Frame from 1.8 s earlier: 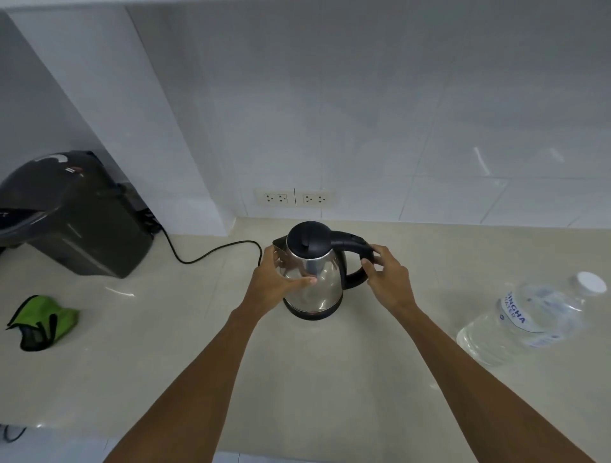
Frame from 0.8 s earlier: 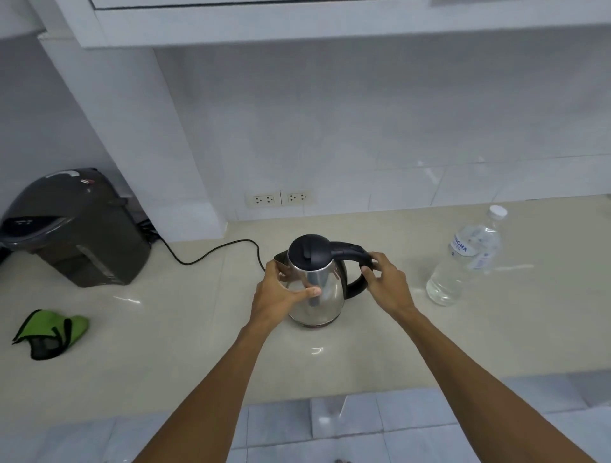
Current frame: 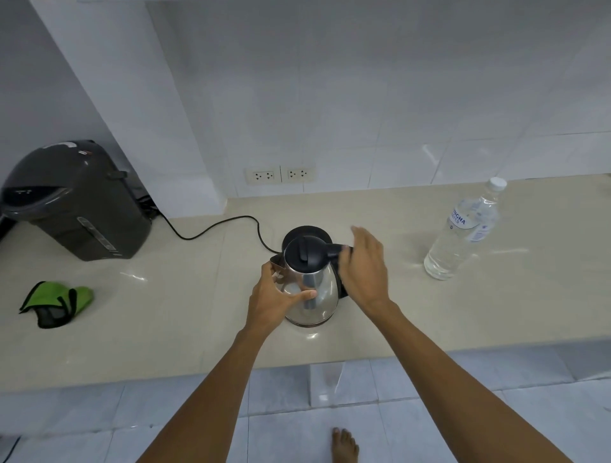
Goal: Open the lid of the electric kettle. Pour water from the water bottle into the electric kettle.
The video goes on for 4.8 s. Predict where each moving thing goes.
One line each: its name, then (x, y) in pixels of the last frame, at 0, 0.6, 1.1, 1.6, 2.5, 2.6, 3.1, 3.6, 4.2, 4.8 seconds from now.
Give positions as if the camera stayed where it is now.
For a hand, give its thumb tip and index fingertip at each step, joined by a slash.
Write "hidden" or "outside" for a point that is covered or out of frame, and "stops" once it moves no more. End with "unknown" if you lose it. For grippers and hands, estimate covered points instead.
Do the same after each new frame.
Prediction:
left hand: (316, 295)/(284, 265) (319, 292)/(283, 264) (318, 293)/(283, 267) (317, 294)/(284, 266) (318, 295)/(284, 267) (318, 295)/(284, 267) (320, 295)/(284, 266) (343, 277)/(297, 233) (499, 259)/(444, 208) (502, 239)/(459, 214)
right hand: (348, 247)/(354, 229) (300, 249)/(310, 232) (304, 243)/(310, 229) (329, 225)/(326, 219) (366, 239)/(353, 239) (368, 240)/(355, 240) (368, 242)/(357, 240) (407, 245)/(399, 238) (526, 195)/(517, 191) (486, 173)/(498, 181)

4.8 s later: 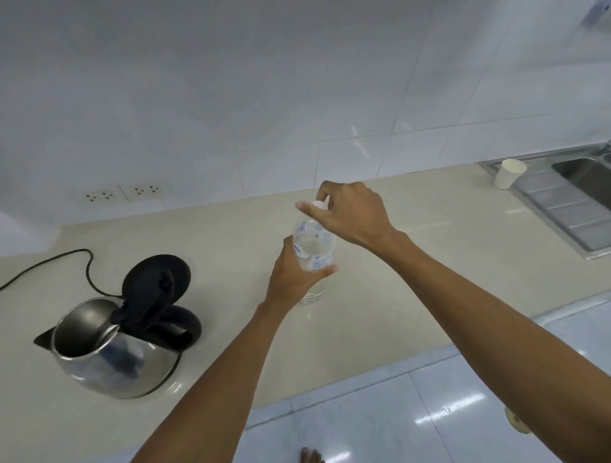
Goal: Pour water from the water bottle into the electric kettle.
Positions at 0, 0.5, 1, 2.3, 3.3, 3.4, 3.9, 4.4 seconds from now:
clear plastic water bottle: (312, 256) (312, 252) (298, 268) outside outside outside outside outside
white bottle cap: (319, 206) (314, 205) (306, 210) outside (53, 358) (58, 360) (84, 363) (87, 358)
left hand: (340, 268)/(305, 237) (327, 269)/(304, 237) (316, 287)/(298, 247) outside outside outside outside outside
right hand: (301, 199)/(325, 205) (300, 202)/(323, 201) (287, 205)/(317, 208) outside (55, 359)/(48, 348) (60, 362)/(52, 351) (86, 364)/(78, 356) (88, 358)/(79, 350)

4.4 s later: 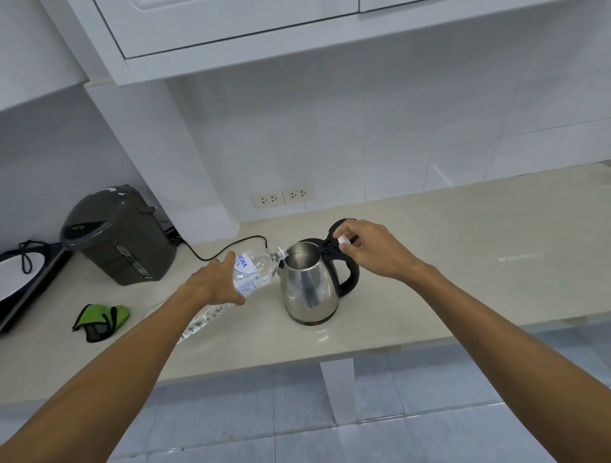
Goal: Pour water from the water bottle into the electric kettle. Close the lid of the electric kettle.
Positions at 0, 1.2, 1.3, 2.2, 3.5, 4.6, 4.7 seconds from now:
clear plastic water bottle: (231, 288) (230, 287) (230, 287) (236, 290) (278, 305) (357, 297) (378, 289)
white bottle cap: (343, 241) (343, 242) (342, 242) (329, 244) (302, 241) (370, 239) (391, 233)
left hand: (243, 304)/(231, 268) (244, 303)/(232, 264) (244, 303)/(233, 265) (251, 300)/(238, 267) (295, 315)/(277, 282) (379, 310)/(353, 280) (400, 302)/(373, 271)
right hand: (342, 242)/(335, 239) (343, 243)/(336, 242) (343, 244)/(335, 241) (330, 250)/(325, 242) (315, 245)/(296, 239) (352, 255)/(377, 248) (372, 254)/(391, 245)

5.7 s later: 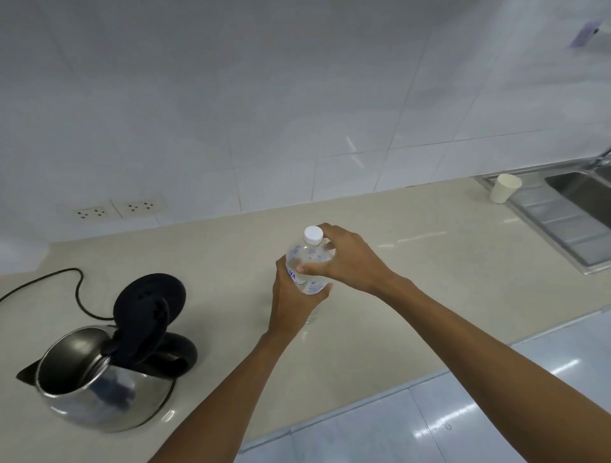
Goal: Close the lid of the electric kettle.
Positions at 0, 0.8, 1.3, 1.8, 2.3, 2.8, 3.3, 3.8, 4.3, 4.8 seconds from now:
steel electric kettle with black lid and handle: (107, 380) (107, 380) (107, 380) (108, 384) (118, 374) (115, 376) (115, 375) (114, 374) (114, 373) (116, 342)
left hand: (331, 288)/(299, 257) (319, 313)/(286, 276) (198, 407)/(152, 342) (59, 422)/outside (93, 400)/(55, 349) (87, 399)/(50, 348) (91, 399)/(54, 350) (94, 399)/(53, 350) (88, 403)/(41, 351) (84, 369)/(57, 320)
right hand: (297, 267)/(309, 241) (296, 268)/(330, 222) (176, 372)/(235, 290) (85, 395)/(124, 308) (92, 362)/(83, 291) (27, 396)/(10, 343) (36, 398)/(39, 329) (38, 402)/(45, 322) (128, 377)/(147, 332) (161, 327)/(165, 308)

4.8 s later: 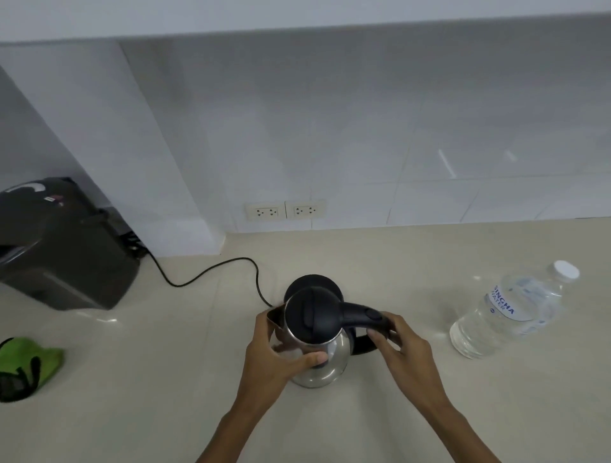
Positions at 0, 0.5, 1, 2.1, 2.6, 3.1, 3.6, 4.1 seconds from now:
steel electric kettle with black lid and handle: (315, 337) (312, 269) (310, 268) (315, 282) stops
left hand: (326, 362)/(290, 309) (319, 276)/(288, 242) (317, 269)/(286, 241) (326, 287)/(294, 256) (317, 291)/(293, 260) (318, 290)/(293, 262) (318, 291)/(292, 263) (320, 289)/(287, 256)
right hand: (370, 334)/(372, 317) (361, 259)/(365, 246) (354, 256)/(358, 245) (361, 269)/(364, 258) (371, 249)/(358, 258) (367, 251)/(359, 256) stops

